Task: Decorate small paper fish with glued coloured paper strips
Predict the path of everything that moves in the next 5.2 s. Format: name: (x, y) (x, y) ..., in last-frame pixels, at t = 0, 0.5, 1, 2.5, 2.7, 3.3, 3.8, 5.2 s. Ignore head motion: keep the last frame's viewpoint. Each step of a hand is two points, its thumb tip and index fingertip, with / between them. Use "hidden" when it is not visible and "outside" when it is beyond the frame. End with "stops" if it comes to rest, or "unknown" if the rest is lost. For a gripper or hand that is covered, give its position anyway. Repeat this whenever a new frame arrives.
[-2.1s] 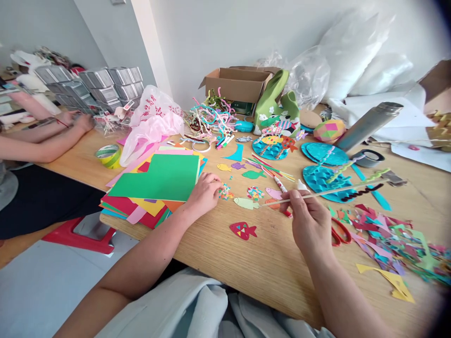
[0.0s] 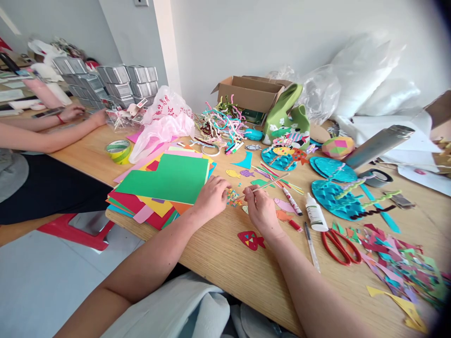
thin wooden stick: (264, 186) (270, 186) (331, 207) (299, 239) (299, 238) (299, 238) (298, 239) (301, 236)
left hand: (222, 192)/(232, 190) (222, 193)/(232, 194) (229, 201)/(240, 206) (243, 231)/(253, 245) (242, 230)/(252, 243) (242, 228)/(248, 239) (243, 230)/(252, 243) (244, 236)/(255, 249)
right hand: (247, 189)/(244, 196) (252, 188)/(248, 195) (291, 205)/(280, 214) (276, 237)/(273, 250) (275, 237)/(272, 249) (274, 237)/(272, 249) (275, 238)/(271, 249) (278, 235)/(272, 246)

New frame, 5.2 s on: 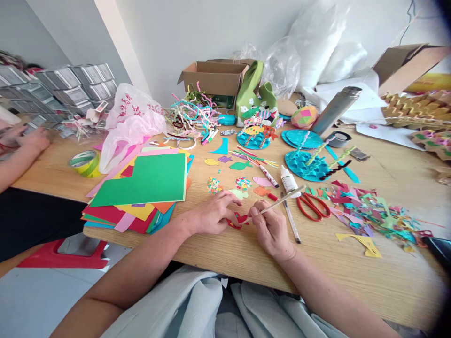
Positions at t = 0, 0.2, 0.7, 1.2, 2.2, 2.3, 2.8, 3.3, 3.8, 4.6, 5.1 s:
thin wooden stick: (272, 206) (271, 205) (287, 204) (287, 203) (261, 227) (259, 224) (255, 224) (253, 224) (255, 222) (271, 211) (276, 185)
red paper fish: (237, 221) (237, 221) (237, 221) (237, 221) (237, 221) (237, 221) (237, 221) (237, 221) (234, 219) (235, 198) (242, 175)
left hand: (227, 219)/(239, 228) (228, 219)/(239, 228) (222, 213)/(238, 213) (222, 209)/(228, 215) (213, 191)/(224, 185) (211, 189)/(223, 182) (208, 188)/(220, 180) (209, 189)/(221, 182) (220, 197)/(230, 189) (234, 200)/(234, 187) (243, 176)/(235, 164)
right hand: (253, 210)/(250, 221) (253, 210)/(251, 222) (262, 203)/(255, 206) (262, 203)/(256, 211) (254, 209)/(246, 209) (251, 211)/(246, 211) (252, 214)/(244, 216) (253, 215)/(242, 214) (253, 216)/(245, 211) (259, 202)/(261, 198) (257, 173)/(263, 168)

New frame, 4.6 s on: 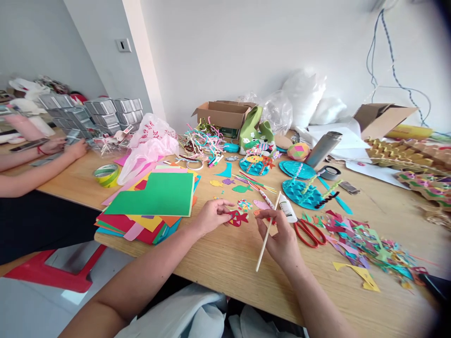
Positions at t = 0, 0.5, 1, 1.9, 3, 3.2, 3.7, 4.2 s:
thin wooden stick: (268, 231) (272, 206) (268, 216) (269, 212) (285, 212) (283, 212) (277, 213) (278, 214)
red paper fish: (237, 218) (244, 196) (247, 206) (246, 209) (214, 190) (213, 186) (216, 174) (217, 177)
left hand: (236, 218)/(236, 206) (245, 196)/(238, 186) (250, 204)/(243, 194) (243, 209)/(242, 195) (210, 188)/(212, 186) (208, 183)/(210, 182) (215, 170)/(213, 171) (210, 173)/(214, 168)
right hand: (258, 222)/(260, 218) (256, 194)/(262, 191) (251, 202)/(257, 198) (257, 199)/(261, 196) (272, 197)/(279, 194) (270, 197)/(275, 194) (264, 201)/(268, 197) (265, 200)/(270, 197)

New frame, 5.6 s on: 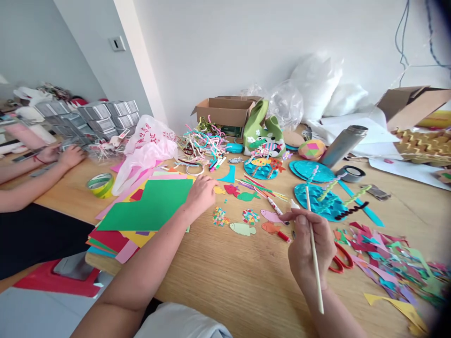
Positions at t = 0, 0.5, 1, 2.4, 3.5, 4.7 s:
thin wooden stick: (314, 248) (307, 248) (306, 250) (304, 251) stops
left hand: (211, 188)/(219, 185) (232, 194)/(232, 192) (232, 193)/(232, 192) (238, 198)/(233, 195) (235, 194)/(232, 194) (229, 184)/(228, 186)
right hand: (300, 215)/(291, 215) (292, 217)/(283, 214) (291, 218)/(282, 214) (289, 219)/(281, 215) (286, 221)/(278, 216) (286, 221)/(278, 215)

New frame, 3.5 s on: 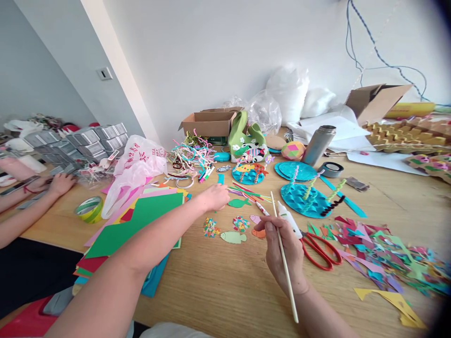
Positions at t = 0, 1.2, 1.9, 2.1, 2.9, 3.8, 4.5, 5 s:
thin wooden stick: (283, 254) (282, 256) (279, 252) (276, 235) (265, 247) (274, 249) stops
red paper fish: hidden hidden (210, 192) (232, 202) (233, 214) (205, 193) (210, 188) (207, 193)
purple paper fish: hidden hidden (219, 191) (236, 214) (237, 225) (245, 218) stops
left hand: (224, 203)/(222, 203) (217, 194)/(217, 196) (216, 189)/(214, 193) (231, 205)/(227, 208) (235, 216)/(229, 219) (210, 187)/(207, 190) (208, 185)/(210, 186) (209, 188)/(213, 189)
right hand: (267, 225)/(259, 221) (266, 225)/(259, 220) (262, 224)/(257, 219) (256, 218)/(258, 213) (251, 224)/(250, 229) (259, 226)/(258, 228) stops

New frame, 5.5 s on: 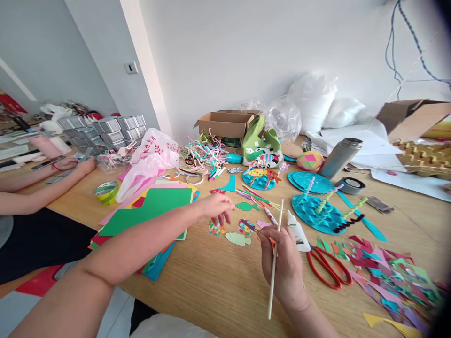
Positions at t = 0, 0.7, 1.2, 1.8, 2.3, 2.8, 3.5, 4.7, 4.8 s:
thin wooden stick: (275, 257) (271, 261) (273, 260) (272, 262) (271, 262) (292, 260) (271, 272) (306, 236) (311, 232)
purple paper fish: (249, 225) (231, 224) (228, 194) (231, 198) stops
white glue bottle: (298, 233) (298, 233) (298, 233) (298, 233) (298, 233) (298, 233) (298, 233) (295, 228) (295, 222)
left hand: (237, 205)/(236, 211) (234, 226)/(235, 215) (228, 194)/(228, 193) (229, 199)/(228, 196) (223, 201)/(231, 200) (221, 213)/(230, 214) (235, 265)/(237, 264) (229, 256)/(232, 252) (228, 255)/(230, 253)
right hand: (262, 235)/(259, 236) (255, 237)/(253, 232) (259, 234)/(257, 233) (258, 235)/(255, 234) (257, 236)/(254, 235) (277, 230)/(274, 228) (257, 244)/(247, 239) (291, 231)/(300, 227) (292, 229)/(302, 223)

